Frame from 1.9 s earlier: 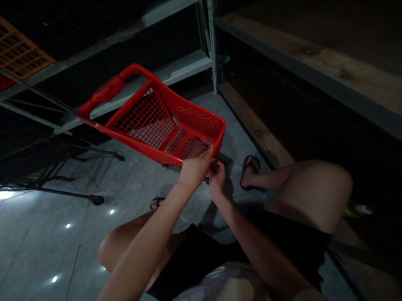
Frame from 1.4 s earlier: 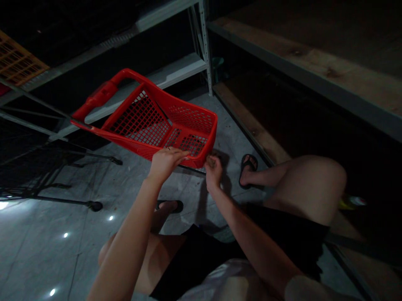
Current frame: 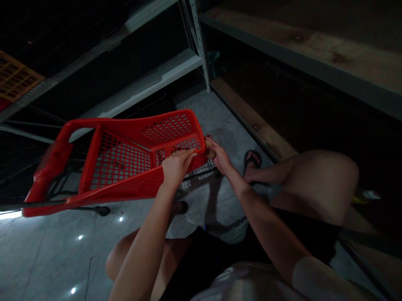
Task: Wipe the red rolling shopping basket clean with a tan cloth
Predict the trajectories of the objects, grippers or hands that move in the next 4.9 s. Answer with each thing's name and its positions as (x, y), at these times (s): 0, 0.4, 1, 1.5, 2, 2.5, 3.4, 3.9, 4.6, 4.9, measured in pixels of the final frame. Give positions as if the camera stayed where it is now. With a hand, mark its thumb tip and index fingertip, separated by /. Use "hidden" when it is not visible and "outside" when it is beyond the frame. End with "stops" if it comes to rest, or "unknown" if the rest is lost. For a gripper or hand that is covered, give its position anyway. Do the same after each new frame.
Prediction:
red rolling shopping basket: (135, 157) (138, 155) (136, 153) (135, 153) (136, 152) (145, 149) (144, 152) (148, 154) (151, 155) (153, 154)
tan cloth: (210, 149) (211, 153) (209, 156) (206, 146) (207, 139) (209, 132) (212, 129) (213, 119) (231, 137) (226, 140)
left hand: (194, 154)/(195, 149) (196, 153)/(195, 149) (166, 167)/(167, 158) (169, 157)/(166, 154) (176, 149)/(172, 149) (188, 143)/(183, 146) (190, 147)/(187, 149) (194, 152)/(192, 155) (199, 156)/(196, 159) (198, 156)/(194, 156)
right hand: (209, 148)/(205, 139) (206, 156)/(206, 149) (206, 159)/(209, 152) (204, 152)/(203, 145) (205, 142)/(202, 137) (208, 140)/(202, 136) (218, 130)/(211, 126) (213, 113)/(205, 114) (232, 137)/(224, 134) (223, 148)/(214, 140)

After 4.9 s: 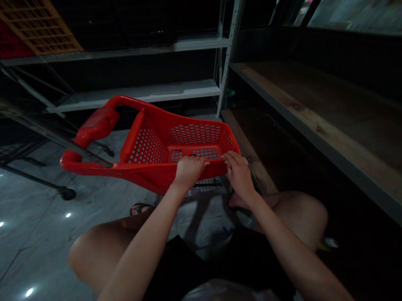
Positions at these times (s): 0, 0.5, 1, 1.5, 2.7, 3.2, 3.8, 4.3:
red rolling shopping basket: (168, 149) (170, 150) (169, 148) (177, 141) (192, 132) (182, 132) (177, 133) (181, 135)
tan cloth: (232, 158) (226, 161) hidden hidden (180, 158) (225, 142) (176, 166) (187, 168)
left hand: (206, 163)/(201, 163) (178, 165)/(179, 160) (158, 164)/(157, 160) (161, 155)/(161, 156) (168, 155)/(181, 142) (155, 160)/(166, 146) (153, 161)/(163, 148) (157, 162)/(169, 148)
right hand: (229, 164)/(222, 155) (223, 163)/(217, 153) (205, 161)/(199, 154) (175, 152)/(169, 149) (183, 157)/(180, 151) (229, 137)/(228, 133) (176, 165)/(174, 160) (183, 176)/(180, 170)

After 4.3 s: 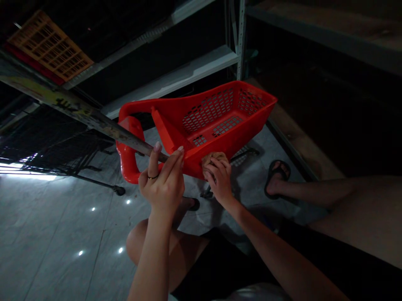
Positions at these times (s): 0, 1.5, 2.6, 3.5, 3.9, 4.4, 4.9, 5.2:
red rolling shopping basket: (198, 130) (202, 130) (206, 126) (204, 128) (204, 130) stops
tan cloth: (212, 162) (243, 143) (230, 143) (217, 161) (244, 137) (257, 135) (224, 160) (262, 134)
left hand: (177, 166)/(187, 148) (183, 171)/(186, 153) (213, 143)/(211, 139) (214, 144)/(210, 140) (218, 147)/(215, 140) (218, 150)/(215, 142) stops
right hand: (209, 172)/(205, 166) (246, 143)/(245, 133) (230, 146)/(230, 137) (218, 163)/(215, 159) (245, 140)/(245, 134) (260, 137)/(261, 129) (227, 163)/(224, 158) (263, 135)/(268, 128)

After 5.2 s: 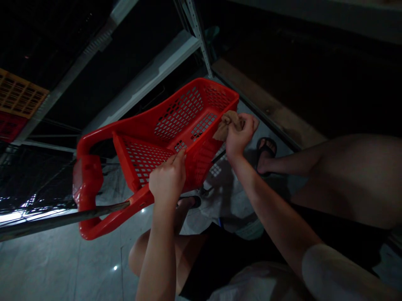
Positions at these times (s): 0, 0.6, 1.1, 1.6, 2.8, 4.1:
tan cloth: (228, 125) (211, 156) (226, 132) (205, 166) (223, 132) (216, 145)
right hand: (230, 126)/(232, 117) (213, 156)/(213, 150) (221, 135)/(226, 126) (205, 170)/(205, 165) (218, 142)/(217, 141) (215, 152)/(213, 148)

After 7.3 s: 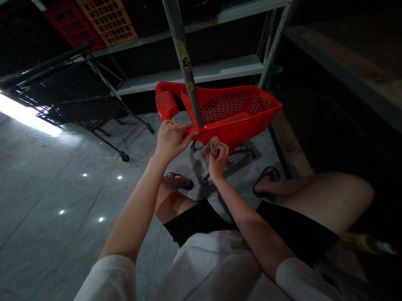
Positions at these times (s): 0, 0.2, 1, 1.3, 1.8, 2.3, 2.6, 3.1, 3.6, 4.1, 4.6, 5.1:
red rolling shopping basket: (217, 115) (218, 117) (221, 108) (220, 105) (226, 106) (218, 111) (218, 111) (219, 109) (228, 113) (225, 111) (222, 108) (230, 109)
tan cloth: (212, 148) (217, 162) (266, 117) (248, 118) (273, 117) (236, 107) (273, 121) (256, 110) (197, 121) (234, 125) (235, 117) (208, 112)
left hand: (197, 131)/(193, 127) (204, 130)/(198, 127) (232, 128)/(236, 114) (240, 126)/(239, 119) (258, 134)/(266, 99) (233, 118)/(245, 89) (267, 127)/(280, 112) (249, 112)/(260, 101) (194, 127)/(201, 107) (236, 140)/(252, 130) (251, 131)/(266, 115) (210, 116)/(215, 104)
right hand: (212, 151)/(215, 148) (218, 163)/(222, 159) (260, 125)/(268, 115) (259, 125)/(251, 111) (272, 133)/(269, 114) (271, 114)/(259, 114) (276, 115)/(264, 114) (279, 114)/(264, 117) (303, 113)/(278, 115) (293, 116)/(275, 117) (289, 111)/(271, 116) (302, 92)/(287, 99)

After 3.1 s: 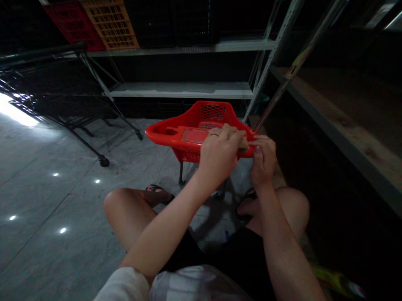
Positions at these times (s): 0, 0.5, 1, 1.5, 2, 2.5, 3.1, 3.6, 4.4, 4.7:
red rolling shopping basket: (202, 132) (212, 136) (209, 134) (206, 131) (216, 132) (226, 128) (227, 131) (225, 141) (226, 158) (224, 157)
tan cloth: (237, 140) (177, 143) (215, 151) (216, 143) (190, 134) (206, 137) (229, 143) (222, 154) (260, 128) (262, 138)
left hand: (230, 140)/(242, 131) (173, 147)/(182, 128) (217, 166)/(231, 159) (230, 160)/(245, 148) (191, 139)/(198, 127) (197, 142)/(212, 128) (221, 145)/(235, 139) (219, 154)/(234, 150) (260, 122)/(266, 122) (269, 144)/(277, 144)
right hand: (258, 146)/(245, 146) (280, 149)/(258, 146) (271, 151)/(255, 148) (267, 146)/(251, 146) (280, 128)/(267, 131) (253, 122)/(245, 125) (274, 125)/(263, 127) (278, 125)/(269, 131) (287, 131)/(275, 125) (286, 132)/(275, 126)

